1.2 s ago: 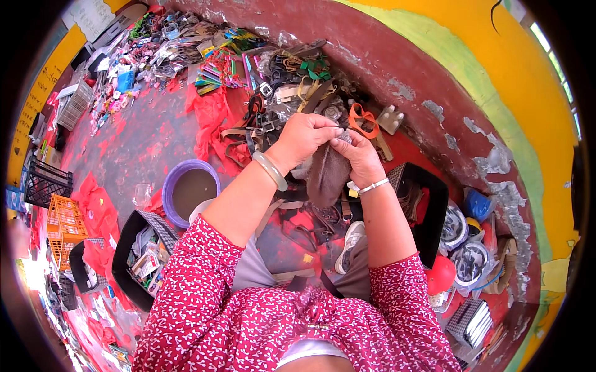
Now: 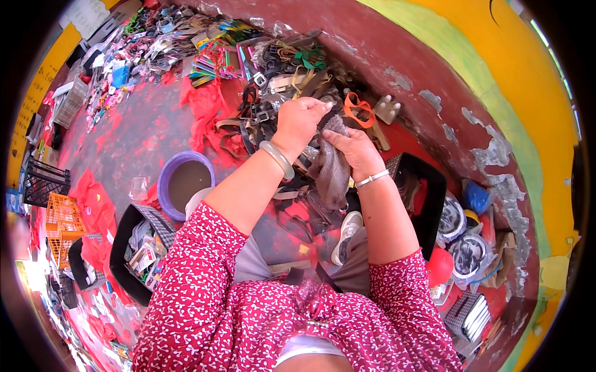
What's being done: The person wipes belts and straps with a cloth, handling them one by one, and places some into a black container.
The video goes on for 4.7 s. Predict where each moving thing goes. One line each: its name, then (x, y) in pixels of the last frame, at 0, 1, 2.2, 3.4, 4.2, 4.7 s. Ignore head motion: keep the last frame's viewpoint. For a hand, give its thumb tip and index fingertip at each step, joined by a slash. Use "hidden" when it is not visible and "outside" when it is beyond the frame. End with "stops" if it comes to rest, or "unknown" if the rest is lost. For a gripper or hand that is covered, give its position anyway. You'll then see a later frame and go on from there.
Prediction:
gray cloth: (332, 167) (327, 188) (326, 158) (319, 178) (341, 165) (321, 157)
wide black belt: (330, 117) (295, 125) (342, 121) (289, 120) (313, 197) (318, 118)
left hand: (327, 106)/(324, 110) (263, 68)/(265, 71) (326, 102)/(341, 118) (263, 71)/(282, 75) (282, 99)/(301, 130) (316, 103)/(333, 114)
right hand: (326, 133)/(322, 133) (318, 171)/(317, 173) (325, 128)/(319, 128) (308, 160)/(306, 163) (346, 131)/(339, 133) (317, 130)/(314, 127)

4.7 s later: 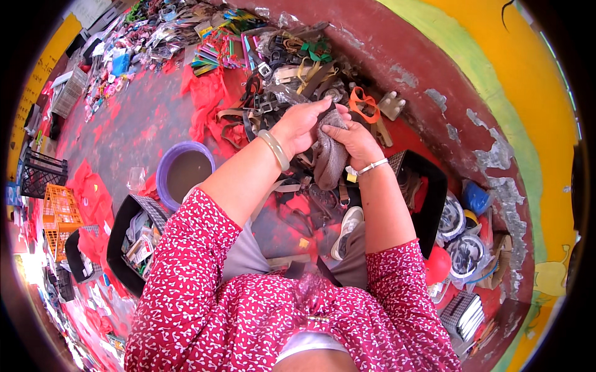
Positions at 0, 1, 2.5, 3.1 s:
gray cloth: (330, 153) (342, 221) (336, 175) (337, 156)
wide black belt: (328, 112) (276, 135) (319, 116) (327, 115)
left hand: (327, 97)/(343, 109) (219, 66)/(236, 62) (307, 77)/(326, 86) (320, 88)/(332, 89)
right hand: (327, 125)/(323, 121) (330, 208)/(328, 207) (327, 148)/(322, 146) (349, 118)/(339, 119)

